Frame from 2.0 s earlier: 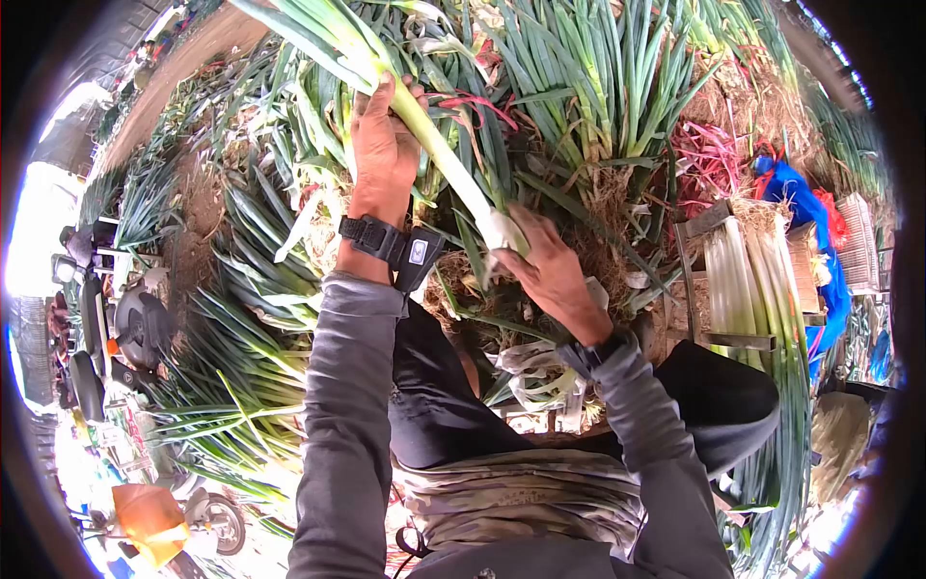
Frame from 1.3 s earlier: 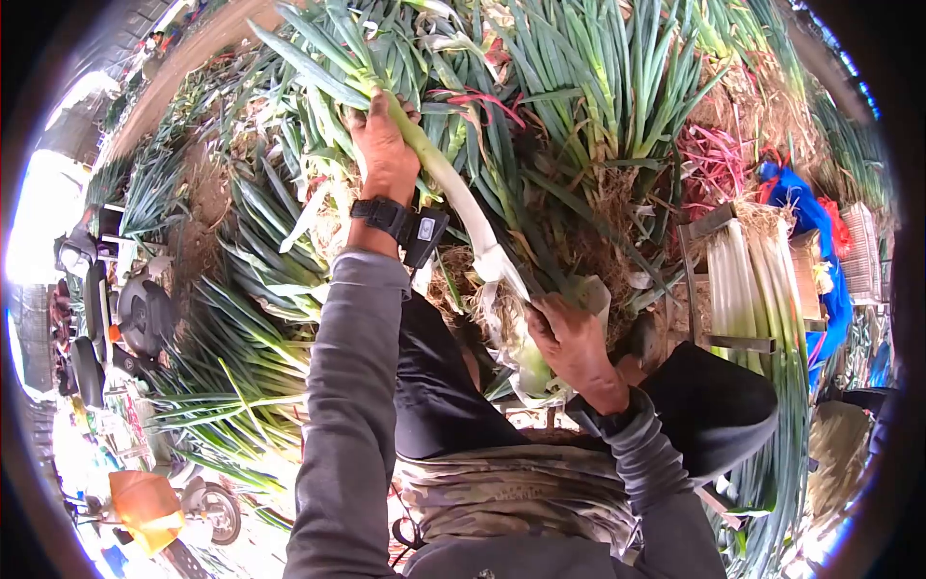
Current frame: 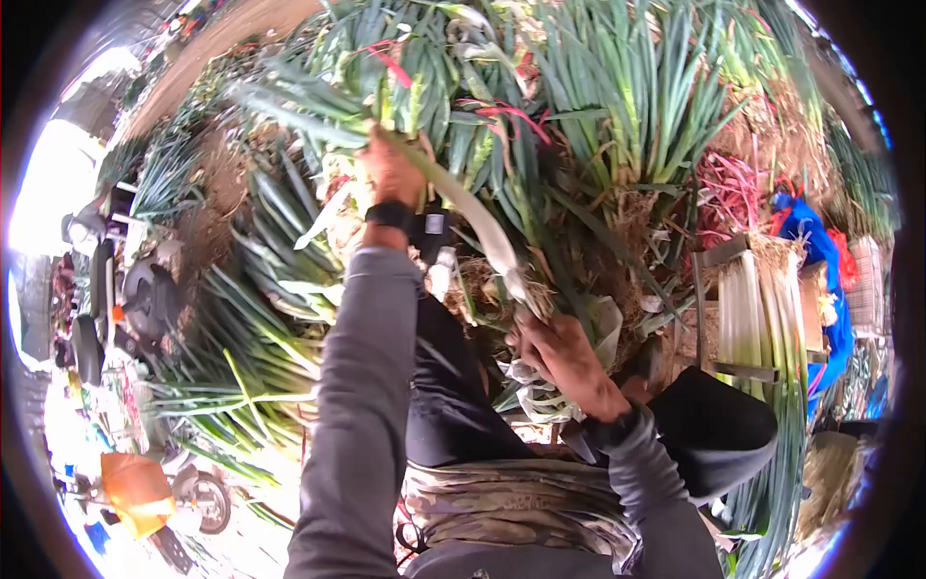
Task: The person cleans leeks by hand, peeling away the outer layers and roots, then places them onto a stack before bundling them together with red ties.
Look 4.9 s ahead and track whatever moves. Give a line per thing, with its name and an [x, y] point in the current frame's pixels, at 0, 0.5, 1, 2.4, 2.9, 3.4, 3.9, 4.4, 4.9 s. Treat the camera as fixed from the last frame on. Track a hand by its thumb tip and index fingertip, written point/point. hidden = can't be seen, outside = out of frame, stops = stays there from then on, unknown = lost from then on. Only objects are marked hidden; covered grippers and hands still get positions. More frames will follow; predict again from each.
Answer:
leek with long curved white stalk: [394, 145] [411, 113] [498, 100] [366, 119] [396, 106] [411, 107] [431, 97] [531, 117] [663, 167]
peeled outer leek leaf: hidden hidden hidden [733, 293] [567, 340] stops
left hand: [369, 117]/[380, 128] [392, 89]/[392, 93] [479, 69]/[489, 59] [363, 88]/[363, 89] [391, 75]/[386, 72] [400, 75]/[401, 73] [400, 79]/[425, 80] [506, 93]/[523, 101] [602, 139]/[611, 137]
right hand: [526, 305]/[518, 338] [714, 336]/[686, 334] [577, 208]/[582, 192] [745, 283]/[734, 271] [562, 266]/[567, 247] [501, 312]/[508, 304] [541, 253]/[537, 248] [618, 166]/[598, 149] [679, 163]/[666, 162]

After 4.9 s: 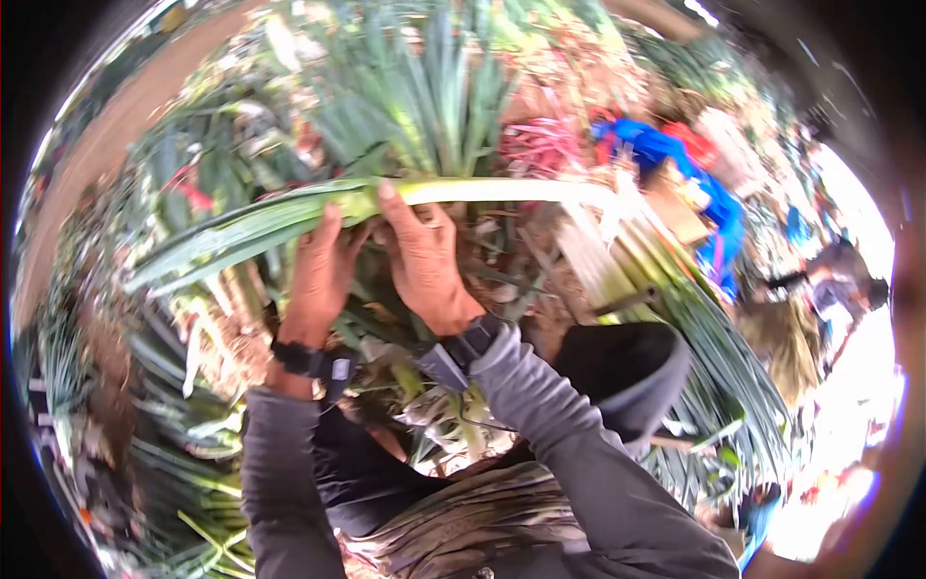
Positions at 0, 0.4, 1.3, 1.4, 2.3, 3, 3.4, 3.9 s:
leek with long curved white stalk: [391, 194] [800, 118] [674, 296] [667, 296] [640, 278] hidden hidden hidden
leek with fanned green leaves: hidden hidden hidden hidden hidden [350, 329] [370, 293] [347, 251]
left hand: [324, 204]/[342, 191] [408, 229]/[411, 226] [435, 240]/[435, 245] [441, 240]/[440, 246] [323, 231]/[337, 219] [239, 252]/[256, 236] [274, 247]/[287, 244] [290, 226]/[296, 227]
right hand: [393, 185]/[386, 190] [787, 110]/[795, 112] [642, 308]/[649, 297] [662, 310]/[670, 302] [643, 281]/[646, 261] [381, 364]/[387, 359] [385, 343]/[397, 333] [365, 303]/[365, 276]

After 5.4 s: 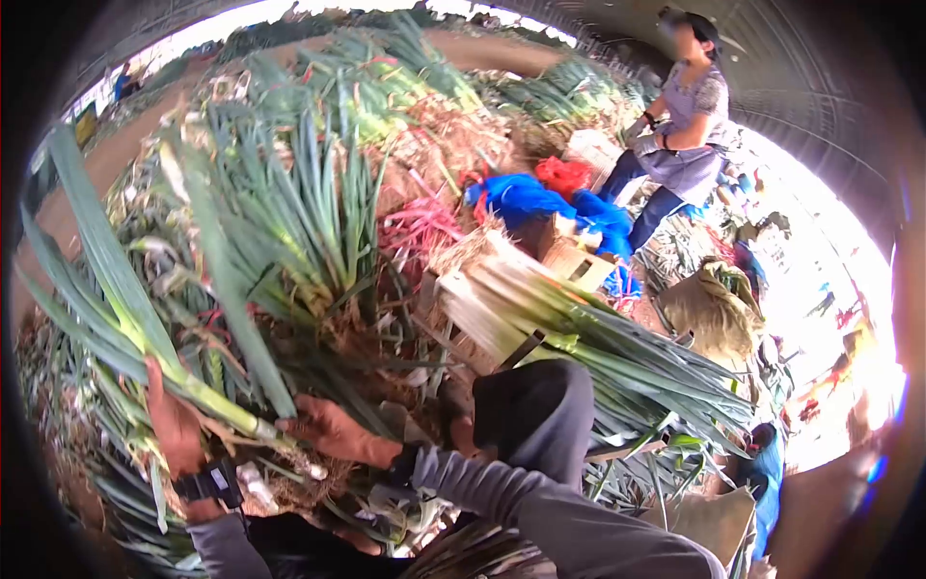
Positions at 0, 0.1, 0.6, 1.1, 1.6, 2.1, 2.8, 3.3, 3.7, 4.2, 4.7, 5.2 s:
leek with fanned green leaves: [174, 376] [179, 370] [208, 364] [135, 375] [209, 351] [223, 341] [203, 341] [146, 365] [145, 361] [139, 383] [120, 394] [147, 397]
left hand: [147, 363]/[156, 346] [156, 355]/[165, 341] [186, 342]/[190, 336] [130, 362]/[134, 362] [198, 342]/[199, 329] [175, 347]/[191, 329] [198, 345]/[205, 336] [136, 354]/[139, 348] [134, 354]/[135, 351] [124, 374]/[139, 360] [101, 390]/[110, 378] [118, 388]/[125, 377]
right hand: [286, 432]/[284, 417] [286, 438]/[284, 424] [299, 459]/[305, 451] [385, 495]/[367, 481] [256, 401]/[238, 365] [242, 365]/[241, 336] [245, 399]/[242, 388] [334, 448]/[322, 434] [336, 445]/[334, 423] [273, 467]/[262, 456] [340, 477]/[331, 454] [256, 443]/[244, 431]

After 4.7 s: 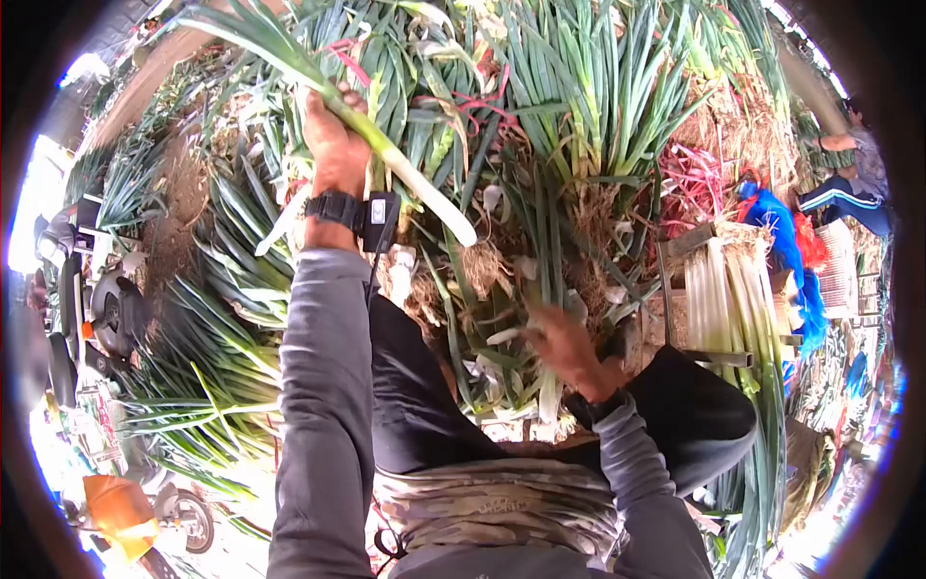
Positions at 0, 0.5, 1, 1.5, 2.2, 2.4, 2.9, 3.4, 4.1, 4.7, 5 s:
leek with fanned green leaves: [336, 101] [364, 124] [415, 144] [380, 84] [424, 86] [446, 95] [418, 96] [295, 109] [290, 143] [405, 86] [425, 79]
left hand: [311, 86]/[334, 80] [332, 98]/[350, 93] [384, 116]/[406, 123] [368, 66]/[364, 74] [427, 69]/[398, 58] [456, 80]/[432, 59] [405, 83]/[405, 70] [270, 88]/[300, 83] [245, 125]/[265, 121] [412, 69]/[411, 62] [436, 61]/[414, 50]
right hand: [522, 334]/[529, 306] [487, 244]/[475, 223] [521, 362]/[522, 348] [550, 308]/[547, 282] [471, 147]/[486, 139] [471, 158]/[481, 156] [471, 175]/[475, 176] [502, 207]/[484, 191] [656, 267]/[629, 257] [495, 174]/[505, 153] [488, 313]/[488, 308]

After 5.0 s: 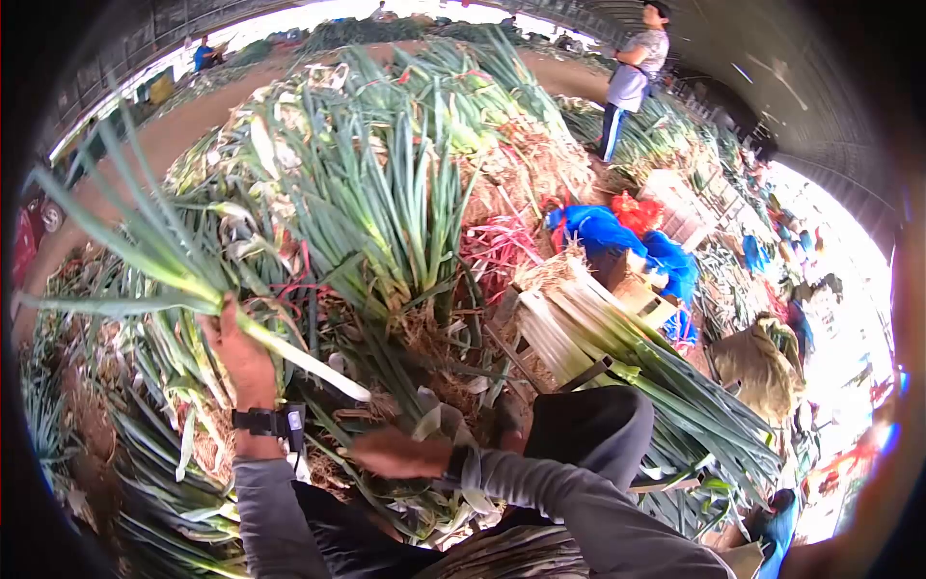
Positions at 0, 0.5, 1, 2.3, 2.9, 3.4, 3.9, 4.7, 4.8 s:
leek with fanned green leaves: [229, 313] [205, 328] [216, 328] [727, 259] [644, 360] [629, 349] [631, 357] hidden hidden
left hand: [229, 298]/[214, 290] [201, 314]/[172, 315] [201, 316]/[194, 314] [383, 333]/[390, 327] [438, 339]/[437, 342] [529, 322]/[525, 320] [585, 325]/[583, 320] [495, 402]/[494, 393] [482, 423]/[479, 411]
right hand: [363, 461]/[362, 458] [375, 397]/[375, 386] [311, 389]/[313, 379] [716, 265]/[717, 246] [638, 373]/[640, 362] [609, 352]/[613, 340] [633, 370]/[638, 360] [631, 381]/[618, 362] [585, 393]/[567, 373]

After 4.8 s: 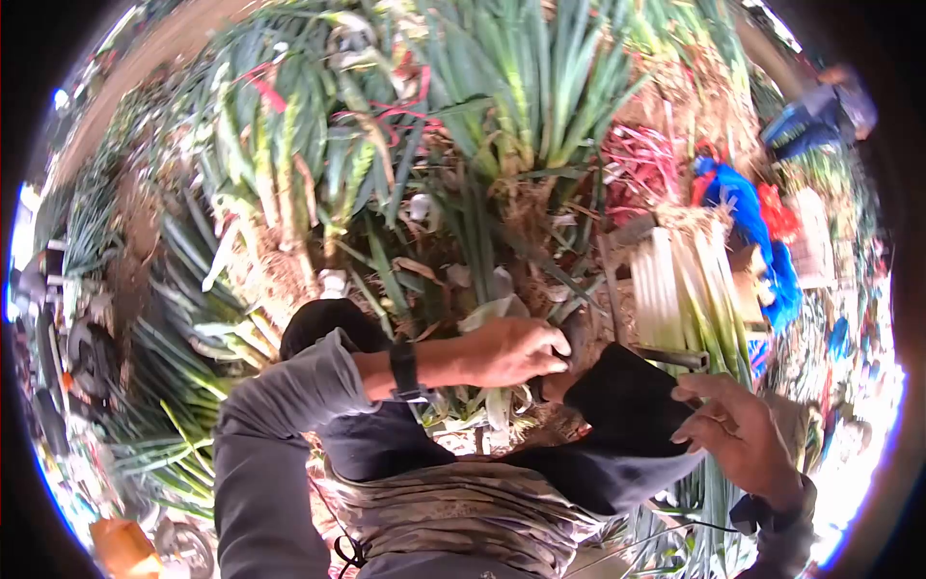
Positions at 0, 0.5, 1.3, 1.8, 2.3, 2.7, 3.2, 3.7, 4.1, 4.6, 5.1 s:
leek with broad leaves and bushy roots: hidden [368, 195] [358, 200] [417, 229] [442, 194] [359, 201] [360, 213] [387, 243] [311, 150] [338, 142] [394, 132]
left hand: [558, 369]/[561, 349] [391, 376]/[411, 347] [354, 365]/[364, 321] [353, 245]/[352, 212] [319, 157]/[374, 140] [346, 162]/[371, 149] [330, 162]/[359, 145] [384, 183]/[404, 169] [283, 127]/[299, 123] [319, 121]/[325, 104] [362, 122]/[387, 104]
right hand: [695, 425]/[688, 383] [358, 233]/[364, 239] [356, 251]/[369, 253] [449, 284]/[455, 287] [520, 346]/[489, 308] [385, 220]/[392, 195] [360, 226]/[386, 201] [380, 311]/[398, 292] [445, 308]/[440, 293] [397, 239]/[412, 200] [406, 199]/[412, 172]

